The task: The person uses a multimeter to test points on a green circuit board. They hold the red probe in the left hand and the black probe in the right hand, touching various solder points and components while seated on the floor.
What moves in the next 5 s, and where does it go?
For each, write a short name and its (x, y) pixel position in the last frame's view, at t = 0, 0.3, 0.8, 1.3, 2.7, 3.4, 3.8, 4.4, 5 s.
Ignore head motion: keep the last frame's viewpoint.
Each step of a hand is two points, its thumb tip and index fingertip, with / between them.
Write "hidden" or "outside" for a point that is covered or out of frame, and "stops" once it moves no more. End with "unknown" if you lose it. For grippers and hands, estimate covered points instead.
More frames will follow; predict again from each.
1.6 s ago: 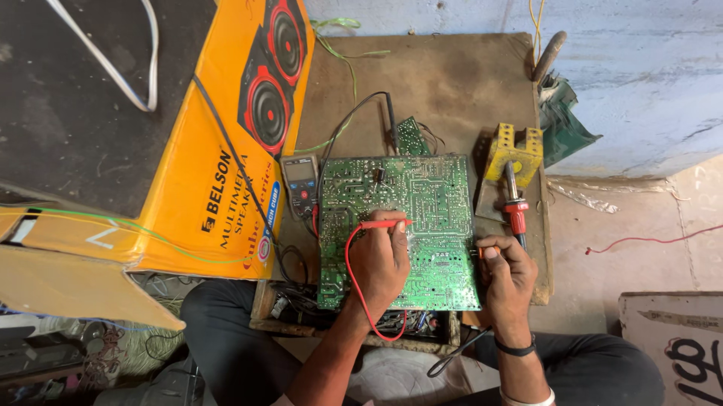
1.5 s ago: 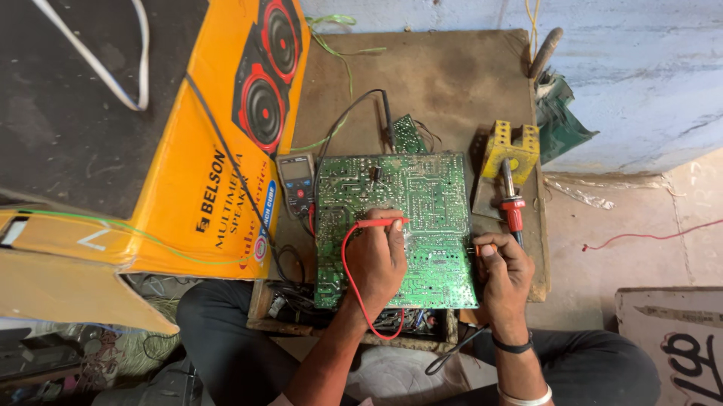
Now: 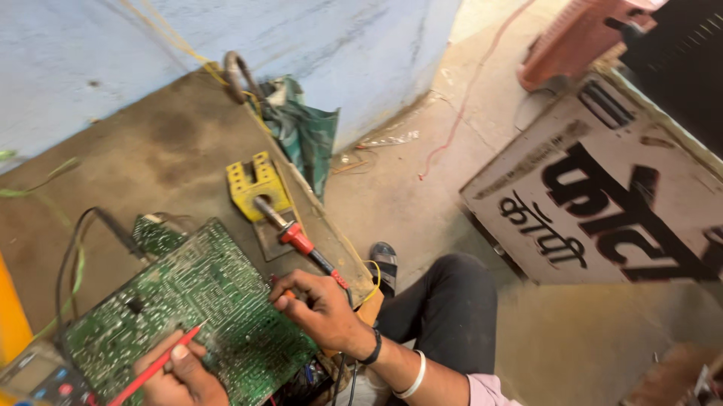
red multimeter probe: (158, 363) (168, 360) (172, 363) (179, 355) (182, 361) stops
small orange-handled screwdriver: (285, 295) (286, 297) (286, 298) (288, 292) (297, 277) stops
left hand: (176, 345)/(171, 340) (176, 342)/(189, 350) (185, 338)/(203, 361) (185, 336)/(200, 347) (197, 342)/(195, 335) stops
right hand: (280, 301)/(278, 300) (280, 302)/(276, 300) (281, 303)/(278, 301) (282, 298)/(279, 299) (302, 280)/(292, 268) (297, 276)/(292, 268) (298, 276)/(294, 270) stops

